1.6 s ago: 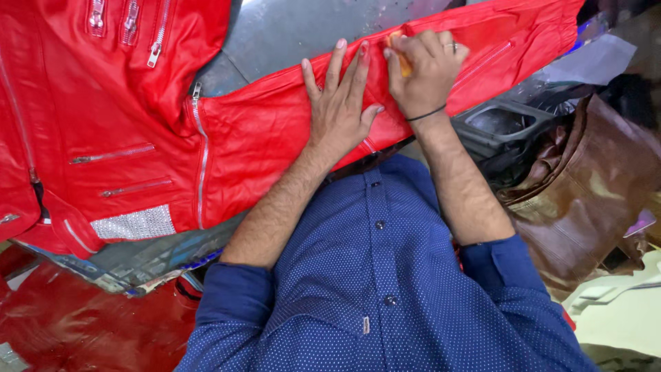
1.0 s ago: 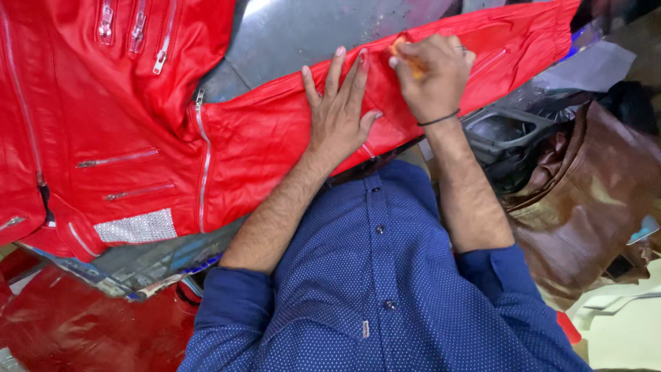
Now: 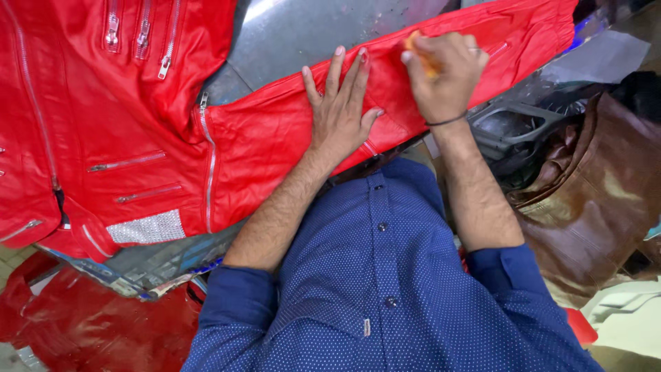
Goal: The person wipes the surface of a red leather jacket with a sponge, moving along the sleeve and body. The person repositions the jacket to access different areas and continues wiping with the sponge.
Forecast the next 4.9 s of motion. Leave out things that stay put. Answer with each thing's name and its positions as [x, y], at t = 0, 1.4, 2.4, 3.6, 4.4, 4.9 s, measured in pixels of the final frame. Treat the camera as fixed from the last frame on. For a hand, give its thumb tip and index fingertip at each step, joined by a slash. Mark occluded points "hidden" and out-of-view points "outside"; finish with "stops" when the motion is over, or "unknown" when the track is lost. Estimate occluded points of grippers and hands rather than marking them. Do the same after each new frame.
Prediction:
red leather jacket with silver zippers: [220, 136] [231, 143] [261, 156] [260, 148] [253, 143] [251, 139]
red-stained yellow sponge: [422, 55] hidden hidden hidden [302, 150] [283, 154]
left hand: [381, 113]/[365, 58] [229, 187]/[205, 185] [200, 209]/[179, 210] [237, 184]/[219, 182] [281, 182]/[245, 159] [284, 180]/[245, 157]
right hand: [416, 56]/[427, 47] outside [593, 11]/outside outside [308, 157]/[305, 152] [274, 158]/[275, 159]

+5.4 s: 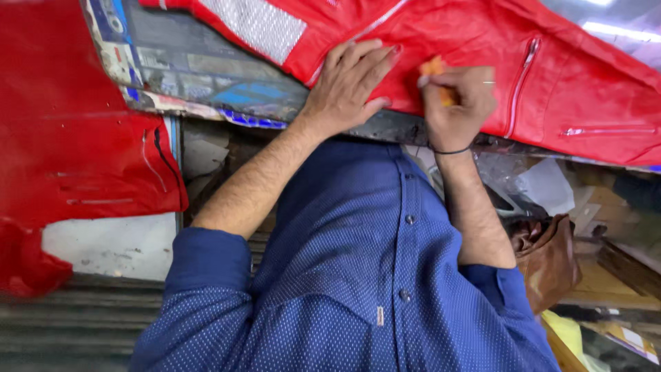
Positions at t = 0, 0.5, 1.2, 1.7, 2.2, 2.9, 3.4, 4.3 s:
red leather jacket with silver zippers: [408, 36] [410, 34] [391, 32] [383, 25] [379, 50] [382, 36] [377, 35] [378, 28]
red-stained yellow sponge: [438, 81] [441, 85] [475, 93] hidden hidden hidden hidden hidden
left hand: [385, 105]/[396, 50] [382, 104]/[393, 52] [362, 98]/[371, 69] [328, 56]/[318, 28] [303, 54]/[283, 27] [296, 72]/[285, 39] [288, 57]/[283, 48] [289, 49]/[284, 41]
right hand: [418, 85]/[422, 86] [414, 86]/[421, 89] [442, 99]/[454, 105] unknown

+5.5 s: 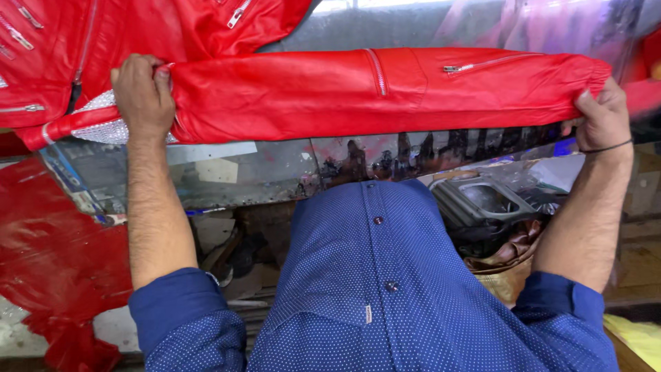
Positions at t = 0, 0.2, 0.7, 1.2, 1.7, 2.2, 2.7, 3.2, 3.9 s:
red leather jacket with silver zippers: [217, 77] [210, 80] [201, 93] [204, 65] [190, 28] [192, 35] [196, 50] [197, 66] [215, 52]
left hand: [161, 69]/[156, 68] [162, 70]/[148, 74] [197, 147]/[155, 152] [184, 131]/[146, 136] [129, 87]/[91, 78] [189, 81]/[140, 71] [188, 82]/[138, 72] [243, 113]/[201, 104] [273, 110]/[222, 52]
right hand: [582, 93]/[579, 82] [573, 92]/[575, 81] [548, 92]/[562, 77] [561, 82]/[558, 70] [554, 88]/[554, 57] [564, 77]/[567, 56] [439, 124]/[447, 103] [375, 120]/[385, 71] [373, 117]/[381, 67]

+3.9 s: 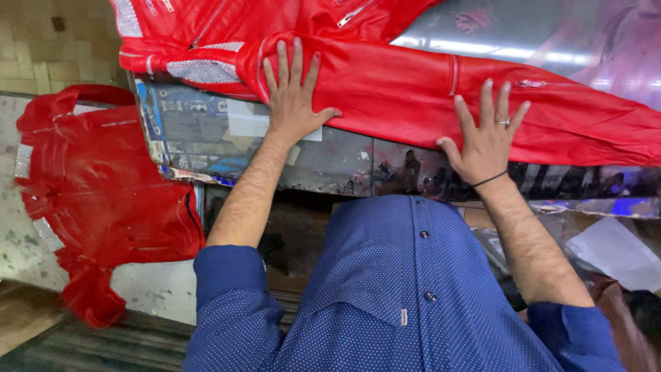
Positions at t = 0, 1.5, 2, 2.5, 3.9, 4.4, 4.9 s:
red leather jacket with silver zippers: [310, 52] [293, 69] [326, 81] [335, 92] [337, 88] [332, 87] [334, 82]
red-stained yellow sponge: outside outside outside [660, 134] outside outside [639, 185]
left hand: [342, 115]/[317, 52] [535, 155]/[562, 128] [580, 166]/[615, 131] [606, 168]/[625, 120] [589, 181]/[628, 114] [585, 183]/[625, 115] [583, 186]/[623, 115]
right hand: [437, 140]/[457, 96] [537, 153]/[579, 119] outside [649, 146]/[647, 146] [660, 168]/[660, 166] outside/[657, 171] [641, 201]/[627, 193]

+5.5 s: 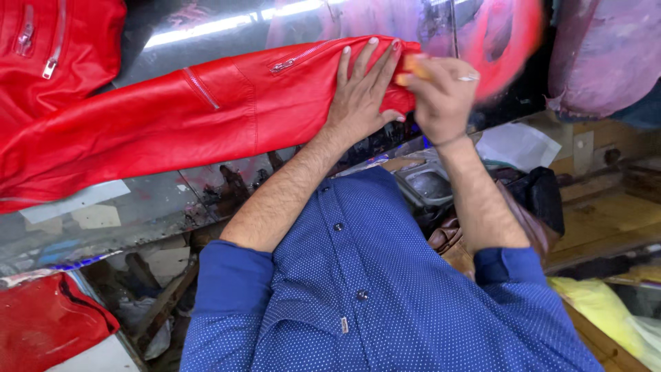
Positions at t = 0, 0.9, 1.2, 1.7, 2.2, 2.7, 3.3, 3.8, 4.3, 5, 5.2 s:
red leather jacket with silver zippers: [77, 119] [89, 119] [84, 121] [83, 121] [63, 128] [58, 130] [61, 114] [77, 116] [79, 120] stops
red-stained yellow sponge: [412, 68] outside [508, 35] [500, 63] [493, 75] [502, 73] [504, 84] [427, 90] [445, 83] [413, 92] [366, 92]
left hand: [402, 123]/[395, 47] [408, 111]/[406, 58] [411, 110]/[410, 56] [408, 107]/[408, 53] [326, 116]/[325, 91] [328, 118]/[323, 91] [336, 127]/[335, 92] [358, 123]/[366, 83] [367, 133]/[368, 94] [359, 138]/[356, 75] [358, 140]/[357, 78]
right hand: [418, 81]/[413, 78] outside [512, 43]/[513, 44] [501, 65]/[501, 64] [495, 87]/[498, 77] [499, 93]/[506, 75] [497, 87]/[516, 65] [443, 100]/[456, 80] [457, 92]/[472, 75] [403, 101]/[400, 88] [378, 107]/[370, 98]

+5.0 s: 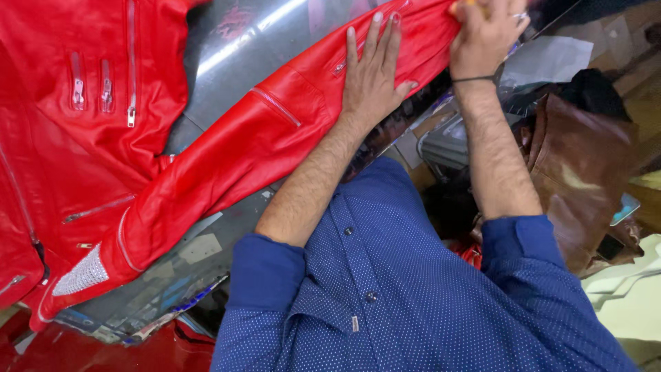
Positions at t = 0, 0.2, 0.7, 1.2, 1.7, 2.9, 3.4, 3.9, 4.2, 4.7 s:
red-stained yellow sponge: [465, 8] [414, 30] [406, 14] [522, 12] [440, 37] [368, 75] [424, 41] [507, 38] [432, 36] [372, 84]
left hand: [412, 86]/[395, 20] [411, 89]/[396, 23] [416, 89]/[392, 20] [406, 85]/[394, 29] [389, 109]/[362, 43] [380, 109]/[356, 40] [387, 110]/[360, 40] [390, 111]/[360, 40] [387, 112]/[363, 45] [353, 121]/[326, 73]
right hand: [451, 26]/[444, 14] [426, 43]/[416, 37] [426, 28]/[418, 24] [509, 5]/[523, 1] [430, 55]/[425, 49] [388, 74]/[382, 72] [435, 63]/[429, 59] [468, 50]/[480, 41] [420, 56]/[417, 50] [392, 83]/[383, 79]

